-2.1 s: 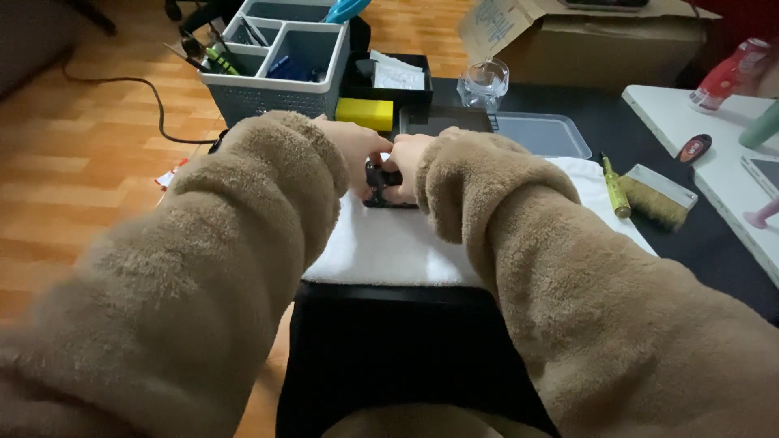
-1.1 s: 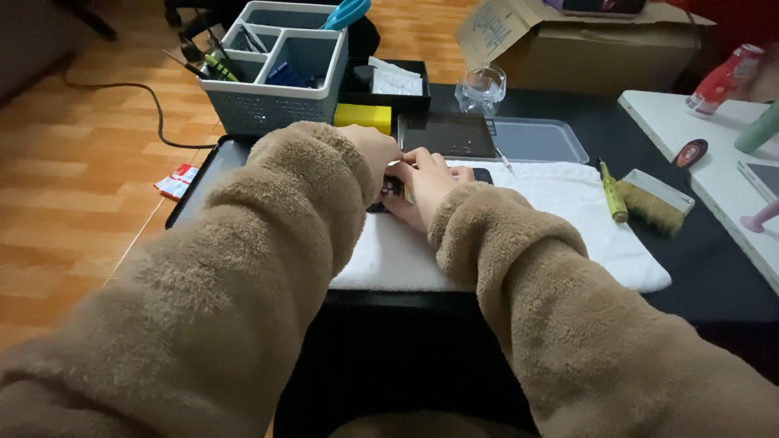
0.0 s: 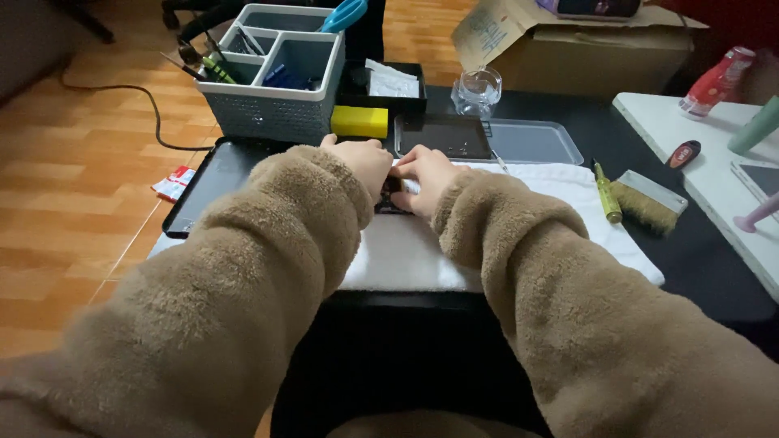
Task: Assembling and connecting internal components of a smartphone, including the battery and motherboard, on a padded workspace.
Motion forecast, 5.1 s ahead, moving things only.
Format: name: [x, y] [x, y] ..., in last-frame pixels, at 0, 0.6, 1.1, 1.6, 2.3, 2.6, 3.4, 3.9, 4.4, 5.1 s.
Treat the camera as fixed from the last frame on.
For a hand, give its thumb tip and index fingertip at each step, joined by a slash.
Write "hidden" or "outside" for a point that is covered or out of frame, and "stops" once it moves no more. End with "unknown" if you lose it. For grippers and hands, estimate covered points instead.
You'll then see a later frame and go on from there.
left hand: [383, 194]/[387, 171] [390, 198]/[392, 165] [390, 198]/[396, 160] [388, 202]/[393, 162] [374, 202]/[392, 169] [373, 206]/[392, 169] [377, 202]/[390, 163] [376, 203]/[385, 162] [370, 209]/[385, 163] [363, 205]/[390, 160]

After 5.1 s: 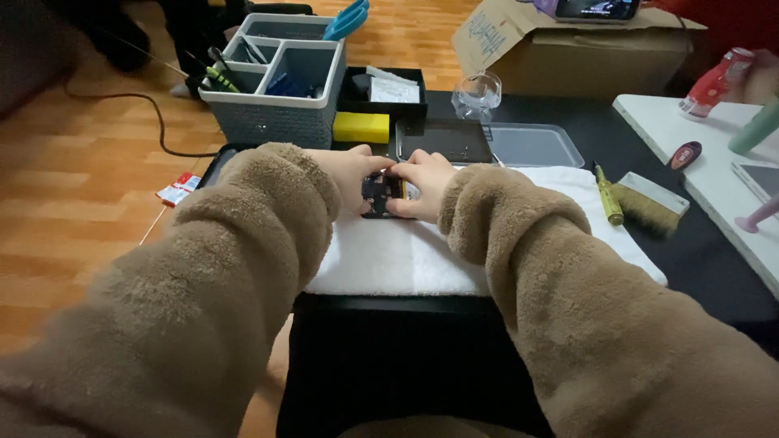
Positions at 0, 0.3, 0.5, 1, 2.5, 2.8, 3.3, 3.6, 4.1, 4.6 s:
left hand: [363, 212]/[389, 167] [368, 217]/[390, 175] [375, 209]/[391, 175] [373, 212]/[384, 181] [372, 216]/[394, 172] [375, 218]/[398, 179] [378, 203]/[402, 170] [382, 210]/[403, 161] [388, 208]/[395, 180] [391, 210]/[393, 187]
right hand: [387, 211]/[391, 181] [386, 211]/[391, 182] [388, 208]/[389, 181] [385, 213]/[390, 179] [387, 211]/[392, 183] [389, 211]/[395, 186] [386, 212]/[392, 185] [393, 208]/[399, 182] [407, 206]/[406, 170] [408, 203]/[403, 171]

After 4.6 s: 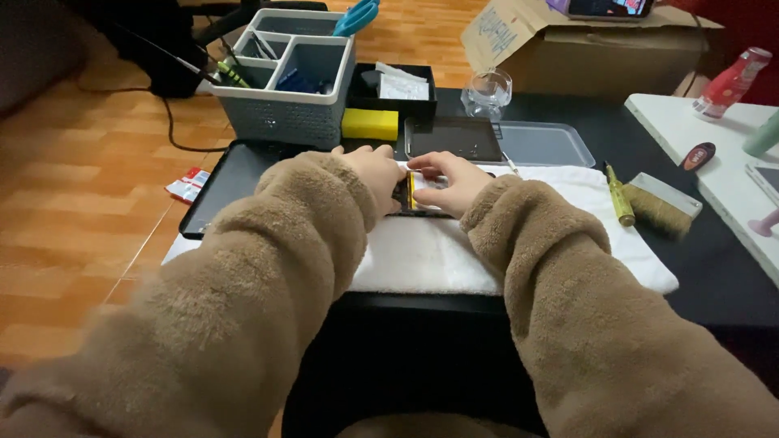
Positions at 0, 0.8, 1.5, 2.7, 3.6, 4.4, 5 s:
thin silver screwdriver: [510, 163] [510, 163] [510, 163] [510, 159] [536, 143] [564, 138] [526, 159]
left hand: [398, 206]/[400, 184] [375, 205]/[387, 167] [376, 207]/[401, 172] [400, 210]/[399, 179] [456, 148]/[454, 142] [506, 150]/[507, 147] [491, 184]/[494, 176]
right hand: [415, 200]/[411, 167] [403, 201]/[401, 176] [397, 202]/[401, 178] [510, 176]/[514, 167] [525, 157]/[531, 152] [553, 148]/[551, 142] [513, 154]/[516, 159]

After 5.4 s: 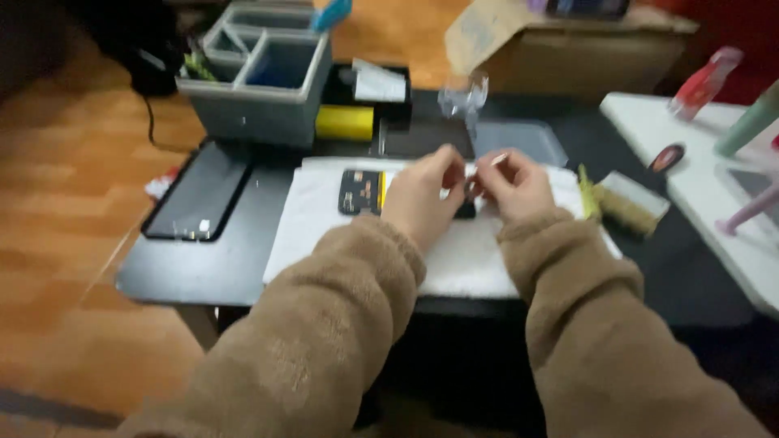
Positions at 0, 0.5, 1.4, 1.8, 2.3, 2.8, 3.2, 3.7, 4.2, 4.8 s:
thin silver screwdriver: [492, 164] [487, 171] [489, 169] [492, 170] [489, 153] [467, 154] stops
left hand: [459, 188]/[460, 174] [455, 190]/[462, 183] [458, 187]/[464, 170] [465, 189]/[461, 168] [449, 188]/[451, 169] [461, 197]/[454, 192] stops
right hand: [476, 159]/[478, 167] [469, 162]/[473, 170] [474, 163]/[476, 169] [479, 161]/[479, 170] [479, 145]/[483, 154] [462, 148]/[464, 155] [457, 153]/[460, 160] stops

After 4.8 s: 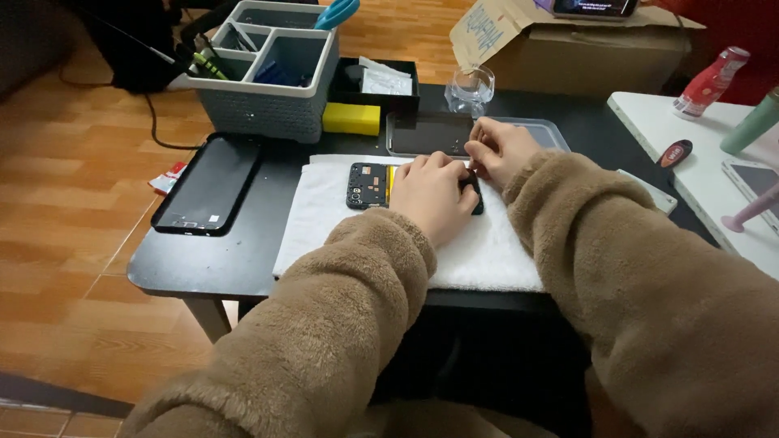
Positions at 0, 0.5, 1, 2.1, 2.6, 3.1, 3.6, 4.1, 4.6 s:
thin silver screwdriver: [475, 150] [473, 151] [477, 151] [475, 159] [474, 161] [474, 162] [474, 163] [496, 158] [519, 152]
left hand: [469, 190]/[464, 182] [471, 190]/[465, 182] [469, 189]/[465, 183] [469, 188]/[464, 181] [469, 188]/[462, 183] [469, 189]/[463, 181] [469, 189]/[463, 182] [467, 190]/[462, 184] [440, 143]/[443, 143]
right hand: [469, 145]/[471, 153] [461, 147]/[469, 152] [465, 153]/[470, 158] [462, 125]/[483, 154] [455, 122]/[481, 153] [461, 143]/[478, 161] [468, 151]/[480, 157] [469, 152]/[481, 160] [500, 146]/[499, 153]

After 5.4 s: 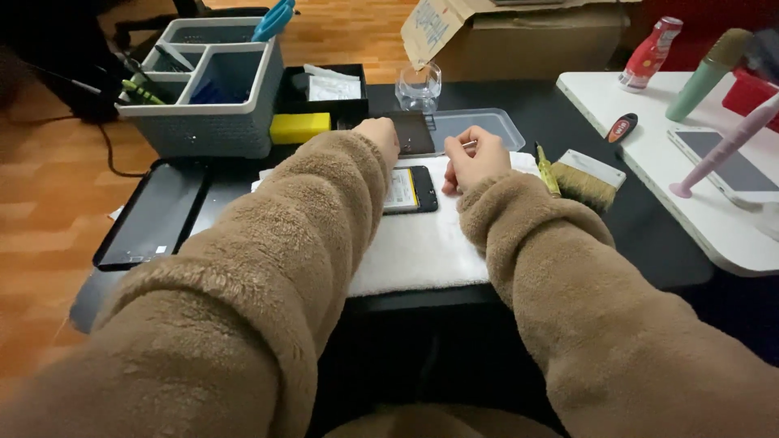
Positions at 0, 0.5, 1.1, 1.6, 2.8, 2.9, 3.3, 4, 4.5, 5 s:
thin silver screwdriver: [467, 145] [470, 144] [458, 140] [451, 128] [443, 146] [443, 146] [447, 147] [446, 145] [445, 144] [441, 138]
left hand: [398, 151]/[395, 154] [395, 129]/[395, 126] [413, 147]/[413, 142] [423, 138]/[424, 136] [423, 151]/[422, 153] [423, 152]/[422, 155] [429, 154]/[428, 152] [419, 157]/[415, 158] [424, 156]/[421, 159] [428, 158]/[413, 161]
right hand: [450, 146]/[446, 155] [450, 143]/[451, 149] [451, 134]/[447, 139] [450, 108]/[444, 123] [433, 128]/[437, 147] [434, 126]/[437, 148] [435, 124]/[436, 150] [442, 123]/[440, 145] [440, 126]/[440, 144] [435, 121]/[438, 137]

